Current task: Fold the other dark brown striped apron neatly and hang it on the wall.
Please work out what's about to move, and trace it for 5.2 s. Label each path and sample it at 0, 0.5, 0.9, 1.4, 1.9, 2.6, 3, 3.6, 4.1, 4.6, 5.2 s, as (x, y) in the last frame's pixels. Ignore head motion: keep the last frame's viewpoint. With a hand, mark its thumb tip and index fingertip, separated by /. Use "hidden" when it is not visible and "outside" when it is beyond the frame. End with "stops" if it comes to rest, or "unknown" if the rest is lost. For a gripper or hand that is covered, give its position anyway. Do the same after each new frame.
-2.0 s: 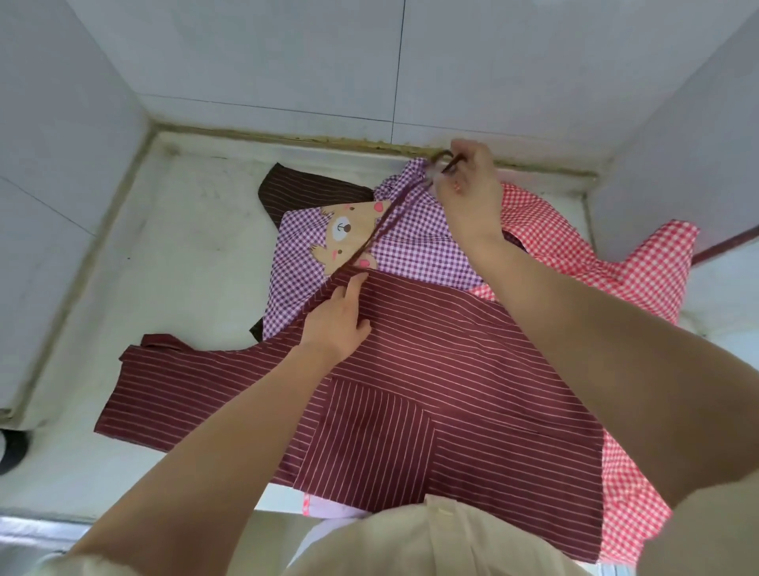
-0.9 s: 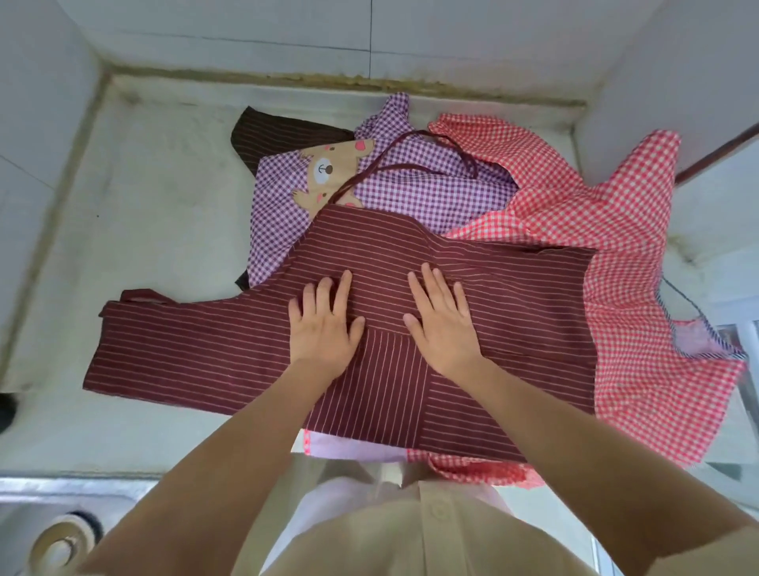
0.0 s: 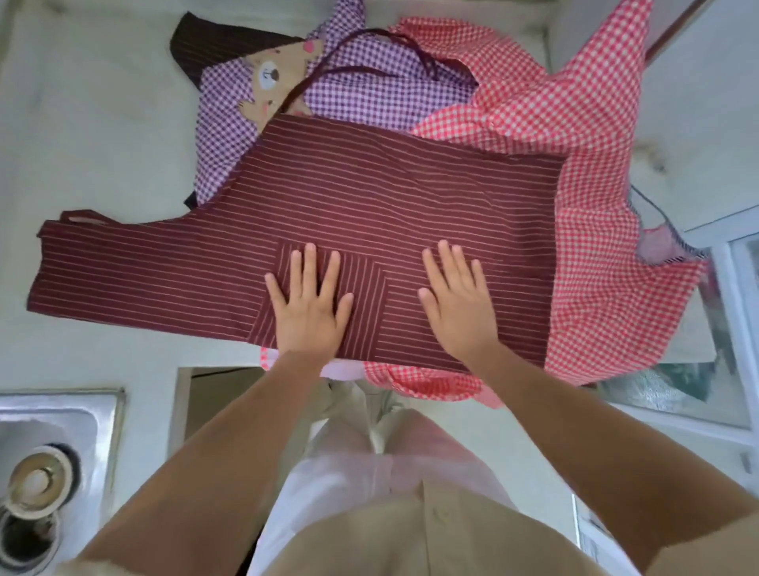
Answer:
maroon striped apron: (350, 243) (357, 242) (339, 249) (327, 248) (385, 250) (432, 262) (431, 262) (371, 244) (383, 252) (380, 253) (386, 252)
left hand: (344, 290)/(329, 254) (322, 318)/(297, 283) (176, 327)/(152, 330) (126, 284)/(126, 289) (349, 329)/(352, 316) (388, 303)/(379, 276) (342, 271)/(302, 285) (262, 285)/(226, 277) (364, 307)/(338, 263) (385, 324)/(363, 276) (374, 313)/(357, 275)
right hand: (425, 287)/(429, 253) (358, 319)/(350, 273) (298, 304)/(293, 282) (261, 318)/(244, 293) (415, 265)/(383, 260) (539, 296)/(528, 294) (532, 300)/(524, 304) (467, 284)/(461, 278) (487, 301)/(500, 314) (452, 308)/(477, 270) (444, 304)/(452, 271)

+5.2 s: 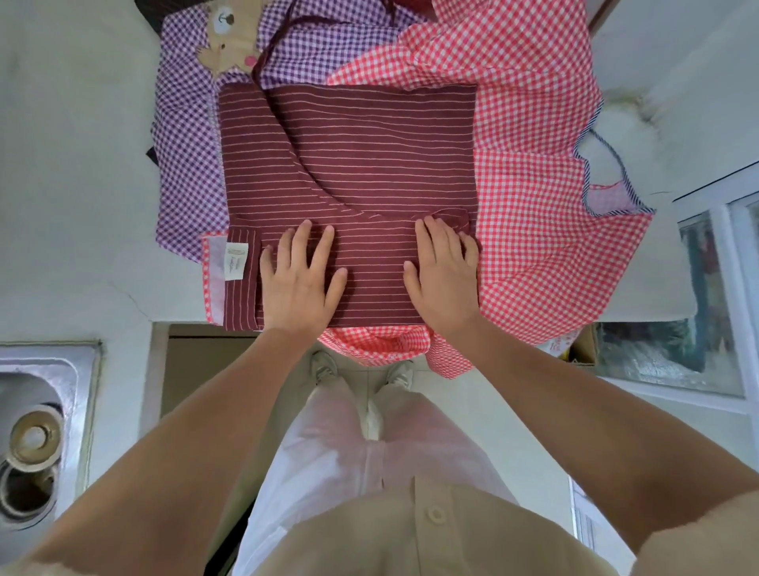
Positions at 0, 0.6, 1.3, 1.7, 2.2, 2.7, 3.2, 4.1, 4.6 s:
maroon striped apron: (352, 204) (343, 210) (344, 211) (349, 207) (345, 193) (348, 178) (346, 168) (349, 176) (347, 183)
left hand: (340, 266)/(325, 230) (274, 185)/(268, 163) (281, 203)/(285, 170) (284, 328)/(297, 279) (262, 262)/(253, 284) (256, 229)/(255, 234) (239, 187)/(246, 183) (226, 165)/(223, 177) (232, 174)/(226, 187)
right hand: (412, 257)/(422, 224) (347, 179)/(347, 187) (313, 188)/(299, 160) (331, 281)/(319, 263) (371, 266)/(359, 256) (367, 207)/(381, 211) (442, 203)/(442, 211) (464, 162)/(463, 175) (458, 164)/(459, 192)

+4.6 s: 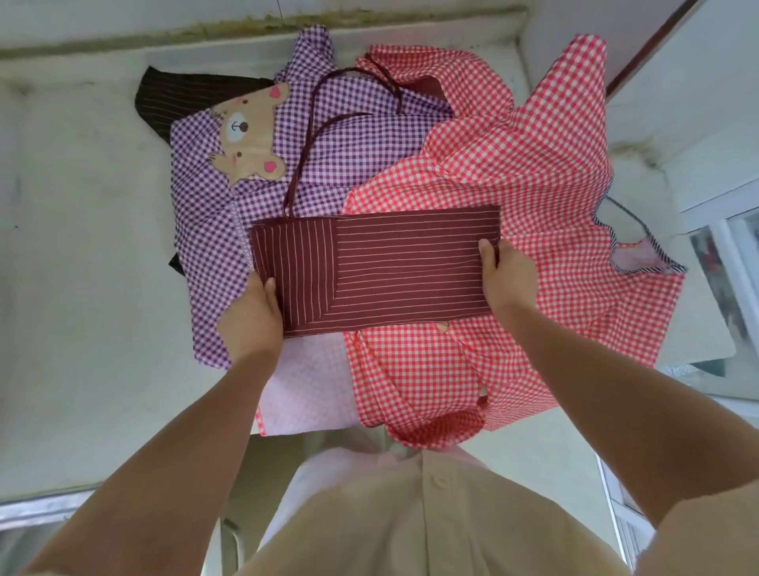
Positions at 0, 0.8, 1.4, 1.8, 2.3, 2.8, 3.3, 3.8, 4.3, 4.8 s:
maroon striped apron: (379, 270) (380, 271) (376, 270) (379, 269) (382, 283) (388, 300) (137, 108) (281, 267) (287, 265) (287, 262)
left hand: (265, 279)/(257, 288) (355, 292)/(345, 255) (334, 293)/(320, 255) (327, 295)/(308, 261) (335, 322)/(347, 343) (336, 312)/(342, 296) (108, 204)/(106, 156) (250, 332)/(265, 324) (250, 297)/(257, 296) (245, 298)/(233, 307)
right hand: (486, 238)/(488, 261) (402, 283)/(406, 246) (391, 283)/(391, 247) (385, 255)/(380, 220) (362, 256)/(362, 224) (363, 248)/(361, 252) (240, 119)/(210, 99) (325, 296)/(339, 277) (332, 262)/(342, 247) (332, 244)/(343, 232)

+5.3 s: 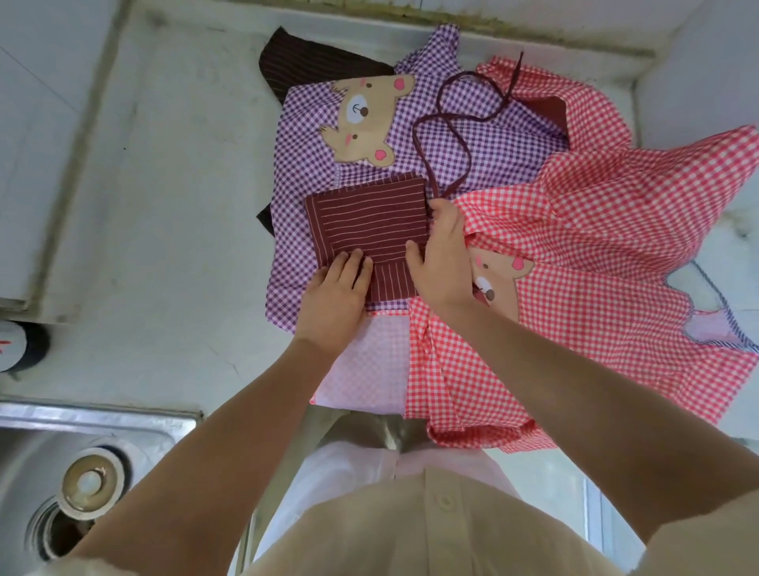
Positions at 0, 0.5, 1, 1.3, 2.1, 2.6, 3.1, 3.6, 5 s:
maroon striped apron: (371, 235) (373, 224) (371, 214) (367, 211) (378, 208) (406, 262) (437, 377) (480, 543) (558, 544)
left hand: (360, 295)/(361, 259) (361, 268)/(349, 239) (326, 207)/(316, 212) (320, 207)/(295, 195) (385, 207)/(359, 187) (412, 233)/(413, 222) (457, 355)/(456, 334) (515, 541)/(508, 516) (582, 534)/(557, 489)
right hand: (415, 239)/(430, 207) (408, 241)/(401, 234) (408, 200)/(408, 212) (404, 188)/(419, 207) (409, 188)/(432, 178) (420, 223)/(415, 214) (475, 304)/(467, 309) (626, 485)/(634, 505) (615, 525)/(584, 524)

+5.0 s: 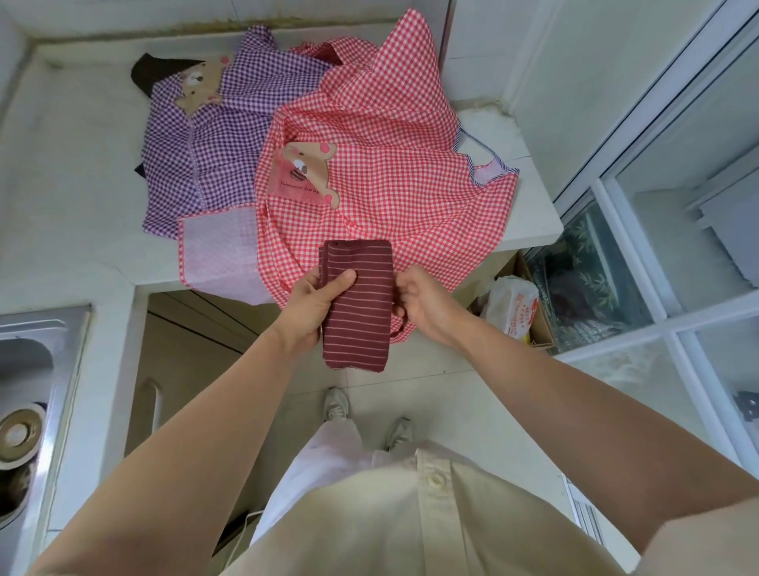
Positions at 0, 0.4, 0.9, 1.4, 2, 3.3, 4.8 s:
maroon striped apron: (357, 304) (373, 300) (412, 235) (397, 260) (369, 253) (359, 279) (323, 214)
left hand: (356, 276)/(355, 271) (334, 239)/(372, 260) (388, 301)/(390, 322) (366, 241)/(367, 258) (348, 240)/(375, 260) (332, 253)/(337, 284) (288, 207)/(310, 211)
right hand: (387, 273)/(374, 286) (384, 279)/(368, 284) (420, 243)/(422, 242) (402, 256)/(399, 247) (409, 294)/(399, 288) (367, 280)/(370, 281) (356, 270)/(344, 278)

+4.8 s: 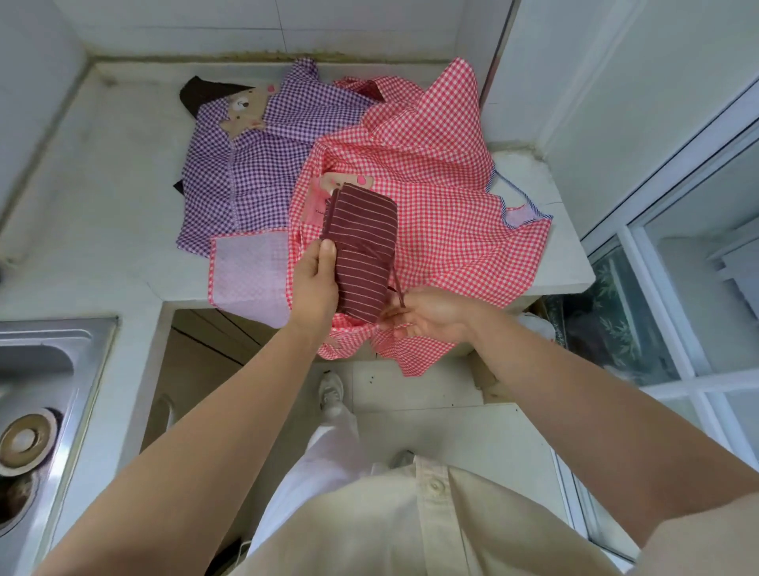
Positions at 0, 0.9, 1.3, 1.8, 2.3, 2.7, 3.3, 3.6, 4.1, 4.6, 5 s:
maroon striped apron: (361, 249) (322, 183) (321, 169) (329, 212) (326, 212) (329, 217) stops
left hand: (328, 241)/(349, 247) (299, 172)/(308, 187) (289, 176)/(299, 178) (298, 201)/(306, 198) (318, 188)/(321, 204) (334, 200)/(328, 198) (322, 200)/(330, 210) (315, 196)/(320, 192) (316, 211)/(324, 205) (329, 202)/(325, 204) (312, 218)/(300, 218)
right hand: (387, 307)/(375, 314) (324, 177)/(326, 181) (330, 164)/(331, 161) (343, 199)/(325, 203) (325, 192)/(320, 204) (326, 204)/(319, 210) (325, 211)/(320, 190) (324, 213)/(327, 211) (327, 205)/(330, 210) (332, 206)/(329, 211) (348, 208)/(346, 206)

